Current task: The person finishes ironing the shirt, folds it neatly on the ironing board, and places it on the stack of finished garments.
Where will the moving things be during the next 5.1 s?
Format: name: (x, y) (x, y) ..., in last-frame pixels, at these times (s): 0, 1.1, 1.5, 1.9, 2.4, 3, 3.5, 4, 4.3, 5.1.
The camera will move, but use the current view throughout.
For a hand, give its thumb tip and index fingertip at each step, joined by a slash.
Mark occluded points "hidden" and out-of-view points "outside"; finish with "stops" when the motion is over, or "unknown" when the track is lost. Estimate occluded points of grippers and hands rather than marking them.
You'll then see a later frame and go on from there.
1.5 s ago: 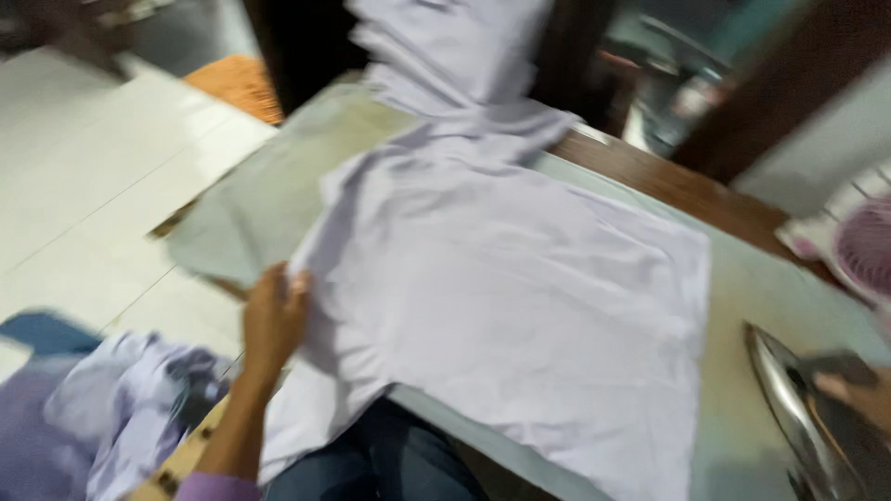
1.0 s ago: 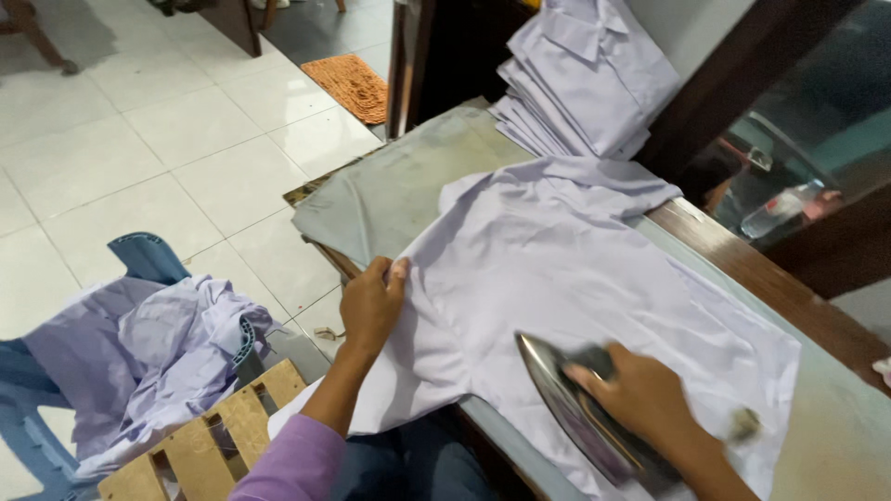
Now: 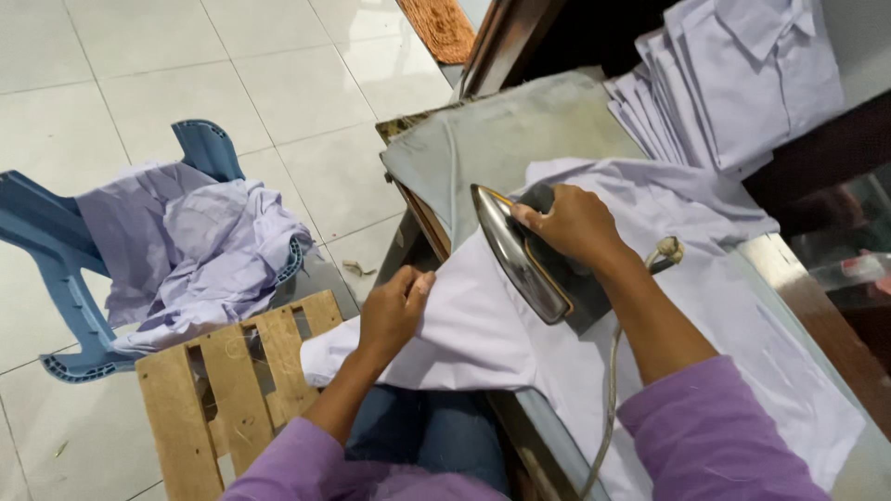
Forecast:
pale lavender long-sleeved shirt: (613, 327) (670, 332) (670, 332) (670, 332) (670, 332) (623, 324) (597, 340) stops
grey and chrome clothes iron: (536, 257) (664, 458) (572, 291) (601, 414) (724, 370) (703, 295) (645, 214) (791, 404) (843, 432) (817, 406)
left hand: (431, 285)/(425, 294) (258, 359)/(267, 370) (406, 298)/(407, 279) (568, 273)/(575, 252) (582, 232)/(564, 228) (612, 162)/(611, 154) (604, 186)/(627, 147) (601, 273)/(619, 235) (598, 274)/(615, 236) (720, 242)/(695, 230)
right hand: (520, 221)/(547, 219) (668, 447)/(697, 461) (555, 251)/(583, 253) (587, 411)/(614, 393) (712, 339)/(748, 343) (695, 262)/(721, 272) (642, 168)/(661, 183) (777, 375)/(788, 387) (835, 396)/(840, 407) (817, 373)/(832, 382)

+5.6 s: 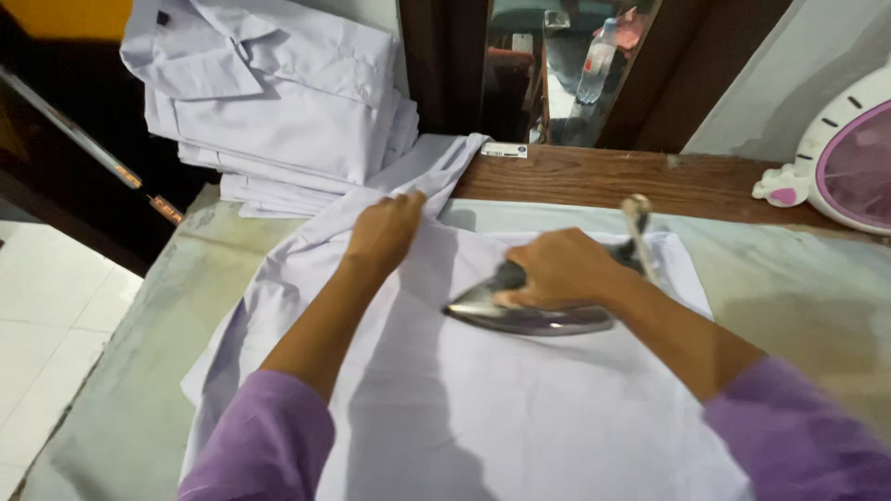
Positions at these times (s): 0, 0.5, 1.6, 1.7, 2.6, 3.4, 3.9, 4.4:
pale lavender long-sleeved shirt: (445, 362) (458, 383) stops
grey and chrome clothes iron: (536, 303) (548, 257) (634, 300) (703, 319) outside outside (796, 447) (826, 476)
left hand: (408, 221)/(413, 217) (511, 445)/(492, 382) (510, 451)/(494, 386) (511, 450)/(498, 385) outside/(373, 443) outside/(344, 451) outside/(334, 446) (358, 487)/(330, 437)
right hand: (502, 311)/(520, 279) (498, 226)/(529, 191) (562, 274)/(589, 266) (623, 279)/(653, 271) (589, 425)/(603, 386) outside (714, 316)/(764, 324) (730, 361)/(780, 370)

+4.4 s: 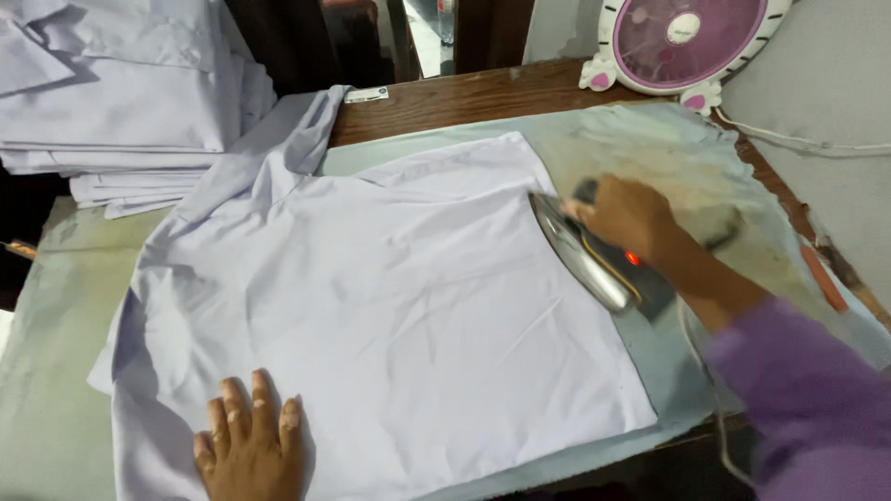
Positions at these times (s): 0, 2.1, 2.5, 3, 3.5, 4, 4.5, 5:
pale lavender long-sleeved shirt: (355, 320) (355, 320) (355, 320) (392, 321) (369, 313) (388, 272) (375, 266) (386, 342)
grey and chrome clothes iron: (601, 253) (576, 303) stops
left hand: (292, 408)/(258, 381) outside outside outside outside (100, 388)/(124, 374) (104, 354)/(116, 358) (148, 453)/(143, 433)
right hand: (563, 213)/(602, 212) (703, 345)/(686, 349) (604, 443)/(569, 370) (646, 393)/(613, 386) (641, 349)/(620, 330) (583, 247)/(589, 250) (595, 264)/(595, 290) (644, 322)/(650, 345)

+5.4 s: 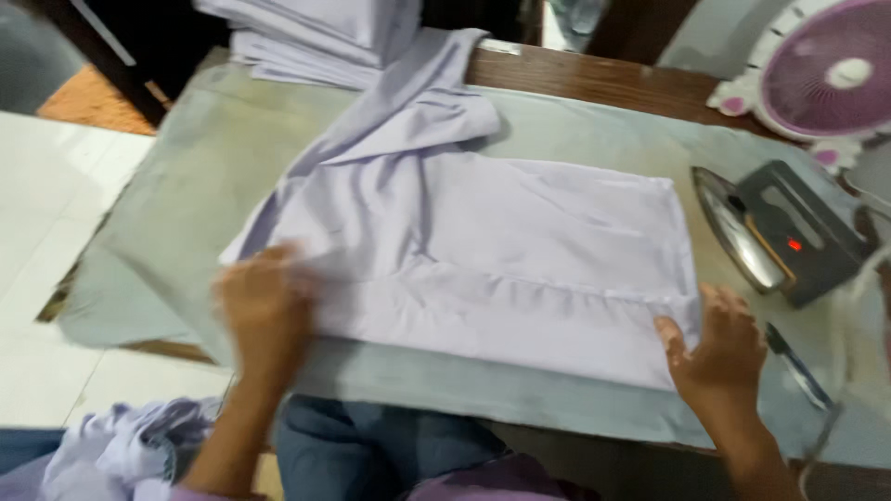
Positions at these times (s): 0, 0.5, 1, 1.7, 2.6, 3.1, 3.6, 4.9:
pale lavender long-sleeved shirt: (466, 257) (466, 257) (466, 257) (467, 240) (453, 241) stops
grey and chrome clothes iron: (773, 232) (773, 232) (773, 232) (766, 219) (307, 346) (526, 368) (600, 379) (558, 297)
left hand: (310, 280)/(288, 258) (305, 303)/(266, 269) (297, 310)/(257, 274) (251, 290)/(243, 309) (191, 387)/(205, 380) (381, 391)/(377, 389) outside (393, 307)/(362, 267)
right hand: (664, 334)/(700, 301) (437, 237)/(425, 231) (493, 311)/(506, 322) (764, 199)/(777, 210) (275, 330)/(318, 291) (515, 359)/(545, 322) (582, 369)/(619, 352) (526, 303)/(559, 277)

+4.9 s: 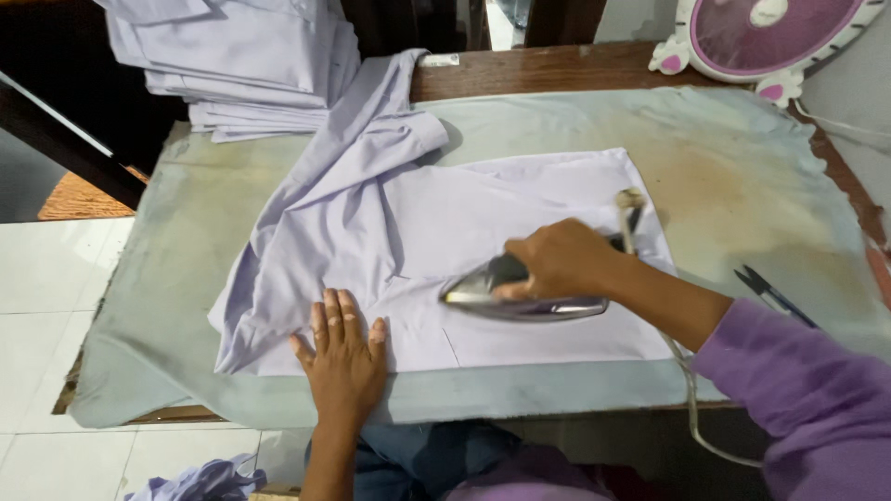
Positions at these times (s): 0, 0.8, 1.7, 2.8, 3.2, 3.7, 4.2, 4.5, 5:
pale lavender long-sleeved shirt: (425, 257) (425, 257) (425, 257) (428, 257) (438, 270) (442, 265) (424, 257) (423, 268) (418, 269)
grey and chrome clothes iron: (526, 289) (615, 249) (627, 231) (725, 183) stops
left hand: (381, 332)/(345, 300) (380, 334)/(345, 300) (377, 332)/(340, 302) (374, 336)/(330, 305) (254, 346)/(210, 341) (289, 336)/(247, 323) (472, 314)/(474, 279) (592, 324)/(593, 283) (594, 324)/(582, 269)
right hand: (503, 301)/(531, 269) (589, 243)/(615, 227) (608, 210)/(643, 204) (433, 128)/(435, 138) (651, 254)/(653, 264) (653, 289)/(664, 254) (632, 291)/(625, 283) (612, 306)/(613, 307) (599, 295)/(598, 293)

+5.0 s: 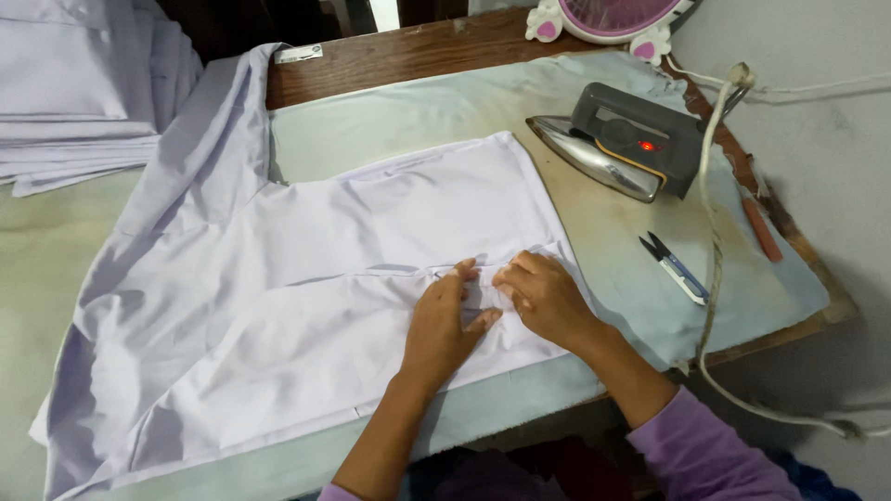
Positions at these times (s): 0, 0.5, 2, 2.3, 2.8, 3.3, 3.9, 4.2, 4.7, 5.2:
pale lavender long-sleeved shirt: (306, 299) (327, 278) (327, 278) (327, 278) (347, 258) (336, 276) (293, 317) (327, 346) (258, 390) (208, 328)
left hand: (497, 326)/(475, 270) (498, 320)/(485, 281) (281, 133)/(280, 131) outside (206, 102)/(204, 104) (216, 88)/(199, 102) outside (16, 398)/(45, 386) (83, 277)/(78, 250) (136, 269)/(104, 240)

